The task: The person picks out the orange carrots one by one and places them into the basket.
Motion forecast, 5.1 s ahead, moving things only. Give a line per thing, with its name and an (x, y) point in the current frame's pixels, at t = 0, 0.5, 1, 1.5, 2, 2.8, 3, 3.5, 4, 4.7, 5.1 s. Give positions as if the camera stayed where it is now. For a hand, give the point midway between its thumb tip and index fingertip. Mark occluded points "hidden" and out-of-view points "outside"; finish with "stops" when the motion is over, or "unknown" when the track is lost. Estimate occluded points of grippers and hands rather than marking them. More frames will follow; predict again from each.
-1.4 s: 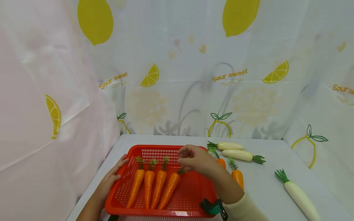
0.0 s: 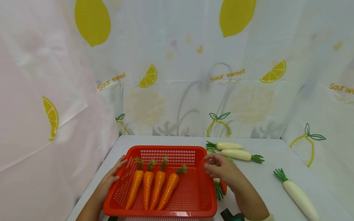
orange carrot with green top: (236, 178) (236, 178) (236, 178) (236, 178) (236, 178) (238, 189) (238, 188) (238, 187) (239, 187) (236, 186) (233, 184)
right hand: (202, 163) (212, 162) (221, 164) (229, 167) (233, 172) (233, 180) (235, 180) (236, 181) (237, 180) (235, 179) (232, 176)

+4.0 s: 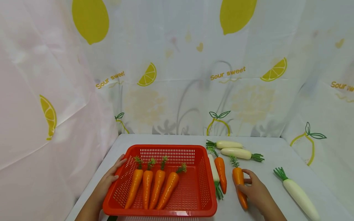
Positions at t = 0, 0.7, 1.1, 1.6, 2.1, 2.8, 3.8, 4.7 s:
orange carrot with green top: (240, 186) (237, 185) (234, 183) (228, 182) (226, 180) (220, 174) (204, 168) (191, 174)
right hand: (237, 179) (235, 178) (232, 175) (227, 173) (225, 169) (218, 161) (201, 156) (187, 163)

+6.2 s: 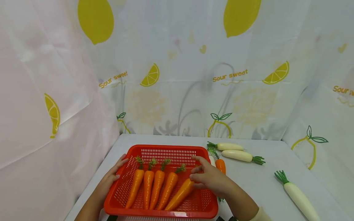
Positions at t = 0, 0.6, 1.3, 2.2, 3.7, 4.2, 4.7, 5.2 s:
darker orange carrot with green top: (221, 167) (221, 167) (221, 167) (221, 167) (221, 167) (225, 174) stops
right hand: (187, 167) (190, 164) (200, 161) (213, 166) (220, 173) (220, 171) (220, 172) (222, 173)

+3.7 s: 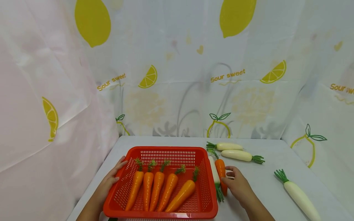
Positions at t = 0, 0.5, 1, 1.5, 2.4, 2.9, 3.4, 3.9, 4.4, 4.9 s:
darker orange carrot with green top: (222, 174) (222, 175) (222, 175) (223, 174) (226, 174) (225, 172) (223, 171) (222, 169) (220, 166) (215, 165)
right hand: (220, 173) (220, 171) (220, 172) (221, 174) (226, 172) (226, 170) (224, 169) (222, 168) (220, 163) (215, 159)

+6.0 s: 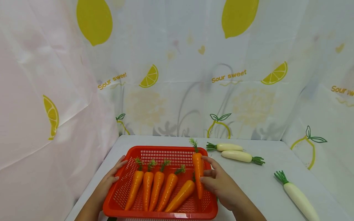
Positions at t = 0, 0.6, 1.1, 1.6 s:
darker orange carrot with green top: (199, 173) (188, 173) (177, 186) (177, 187)
right hand: (198, 167) (186, 168) (184, 169) (183, 170)

